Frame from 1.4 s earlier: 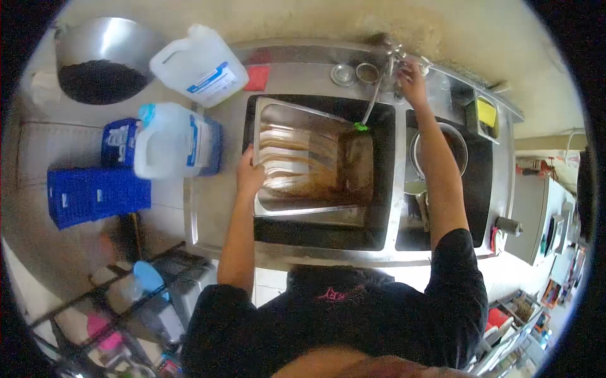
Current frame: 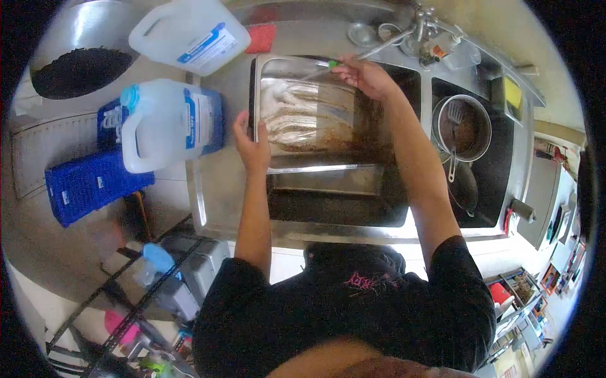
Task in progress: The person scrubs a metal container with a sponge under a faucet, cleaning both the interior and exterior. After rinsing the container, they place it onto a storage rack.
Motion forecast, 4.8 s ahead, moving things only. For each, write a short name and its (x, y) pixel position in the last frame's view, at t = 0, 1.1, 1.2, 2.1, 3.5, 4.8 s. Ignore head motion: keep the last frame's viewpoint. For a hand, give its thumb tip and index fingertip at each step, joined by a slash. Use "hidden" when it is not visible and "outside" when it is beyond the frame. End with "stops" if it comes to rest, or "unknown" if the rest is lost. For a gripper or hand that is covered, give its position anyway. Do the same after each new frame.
flexible faucet with green nozzle: (371, 51) (396, 69) (396, 66) (409, 77) (406, 70) (400, 57)
left hand: (262, 122)/(246, 113) (297, 127)/(289, 115) (332, 116)/(326, 105) (344, 129)/(339, 130) (338, 191)/(342, 185) (338, 196)/(342, 191)
right hand: (349, 58)/(341, 60) (380, 91)/(378, 95) (377, 90)/(375, 94) (403, 102)/(403, 106) (397, 100)/(398, 103) (377, 83)/(379, 84)

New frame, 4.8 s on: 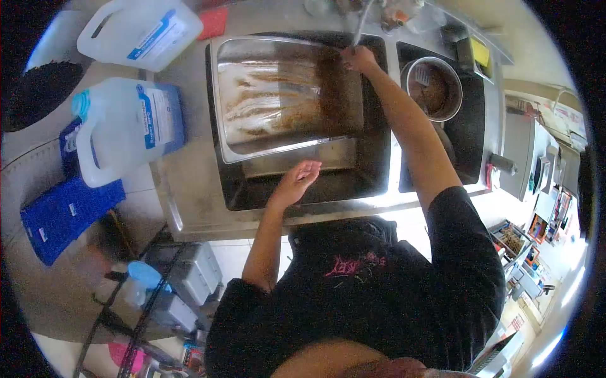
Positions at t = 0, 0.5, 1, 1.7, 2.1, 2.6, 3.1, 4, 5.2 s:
flexible faucet with green nozzle: (361, 25) (352, 18) (364, 20) (362, 18) (361, 20) (362, 20) (349, 20) (358, 28) (358, 31)
yellow sponge: (481, 53) (481, 53) (481, 53) (481, 53) (481, 53) (481, 53) (481, 53) (481, 53) (508, 67)
left hand: (316, 172)/(319, 166) (325, 169)/(327, 164) (311, 171)/(315, 164) (315, 177)/(318, 170) (314, 176)/(316, 169) (314, 178)/(317, 171) (318, 178)/(321, 172) (326, 70)/(333, 68) (371, 146)/(366, 145)
right hand: (340, 53)/(342, 54) (318, 36)/(317, 40) (340, 47)/(343, 52) (338, 45)/(336, 49) (336, 49)/(333, 48) (335, 46)/(333, 49) (317, 36)/(313, 39) (336, 61)/(330, 60) (511, 75)/(515, 73)

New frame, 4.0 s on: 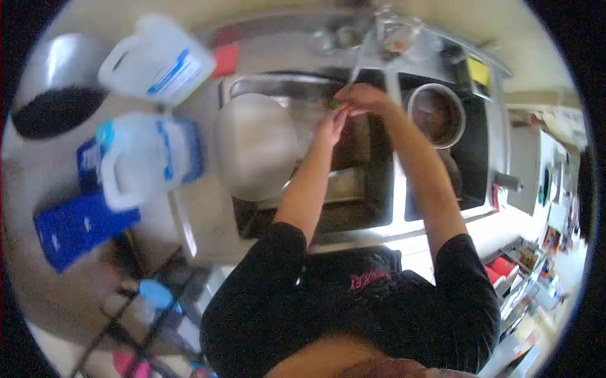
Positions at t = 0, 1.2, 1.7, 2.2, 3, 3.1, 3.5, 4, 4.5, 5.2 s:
yellow sponge: (478, 72) (507, 82) (496, 103) stops
dark scouring sponge: hidden (477, 79) (467, 71) (448, 107) (329, 121) (309, 113) (302, 112) (296, 105) (309, 106) (251, 120)
left hand: (331, 106)/(338, 104) (374, 178)/(369, 178) (365, 185)/(360, 184) (244, 163)/(225, 161) (233, 146)/(233, 153) stops
right hand: (339, 98)/(334, 97) (510, 90)/(513, 87) (463, 72)/(461, 66) (445, 100)/(441, 88) (327, 117)/(335, 112) (315, 108)/(324, 108) (309, 100)/(321, 103) (301, 107)/(305, 104) (309, 107)/(312, 104) (255, 120)/(259, 119)

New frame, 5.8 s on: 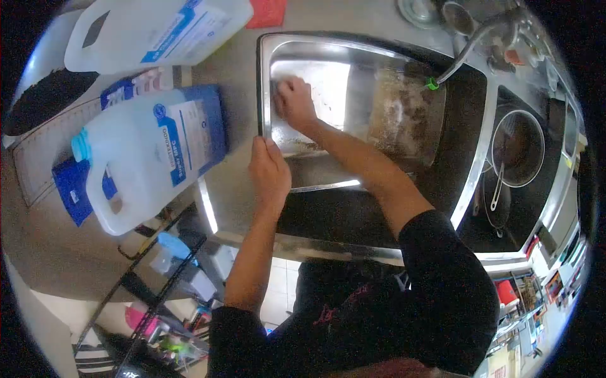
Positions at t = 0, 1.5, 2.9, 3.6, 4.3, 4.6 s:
rectangular stainless steel container: (350, 112) (369, 107) (363, 119) (358, 117) stops
dark scouring sponge: (279, 95) (281, 57) (394, 70) (368, 120) (377, 115) (346, 85)
left hand: (269, 139)/(267, 146) (273, 147)/(268, 143) (279, 147)/(269, 144) stops
right hand: (278, 95)/(280, 89) (263, 80)/(267, 80) (384, 53)/(390, 49) (375, 130)/(377, 114) (371, 103)/(376, 96) (349, 73)/(353, 73)

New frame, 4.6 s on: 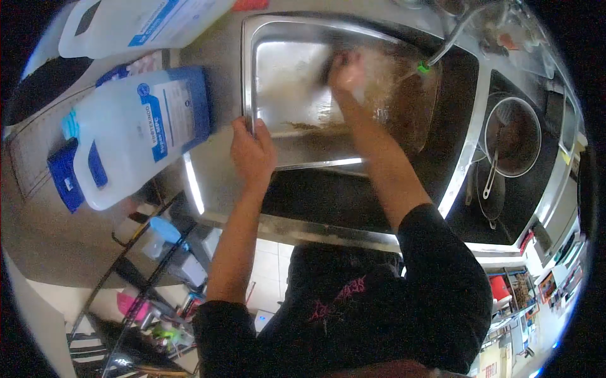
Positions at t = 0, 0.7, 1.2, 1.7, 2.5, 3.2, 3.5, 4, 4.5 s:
rectangular stainless steel container: (339, 93) (342, 94) (337, 93) (338, 94) (340, 106) (341, 107) (339, 104) (334, 97) (333, 100)
dark scouring sponge: (333, 66) (262, 114) (330, 110) (285, 92) (297, 135) (294, 134) (350, 130) hidden hidden
right hand: (336, 54)/(340, 55) (271, 122)/(265, 116) (337, 111)/(332, 104) (293, 98)/(291, 96) (303, 136)/(311, 131) (306, 139)/(311, 136) (354, 134)/(356, 132) (416, 86)/(417, 80) (420, 95)/(420, 84)

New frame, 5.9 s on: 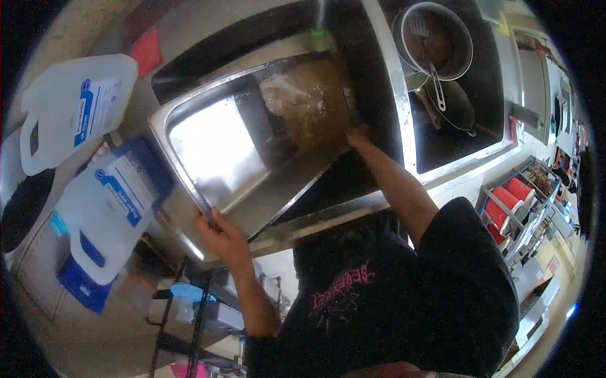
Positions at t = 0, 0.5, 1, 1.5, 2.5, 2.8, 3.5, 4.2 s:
rectangular stainless steel container: (258, 137) (252, 140) (249, 134) (246, 133) (246, 133) (246, 134) (252, 121) (255, 104)
dark scouring sponge: hidden (295, 50) (308, 58) (310, 119) (283, 133) (290, 78) (270, 71) (302, 39)
left hand: (215, 211)/(204, 205) (217, 210)/(207, 208) (213, 208)/(202, 205) (212, 205)/(202, 201) (212, 205)/(205, 204) (212, 206)/(210, 207) (210, 192)/(206, 196) (209, 173)/(205, 176)
right hand: (355, 121)/(357, 115) (295, 62)/(299, 52) (301, 74)/(307, 59) (309, 127)/(310, 120) (290, 140)/(288, 127) (285, 88)/(295, 88) (275, 65)/(283, 61) (292, 38)/(310, 35)

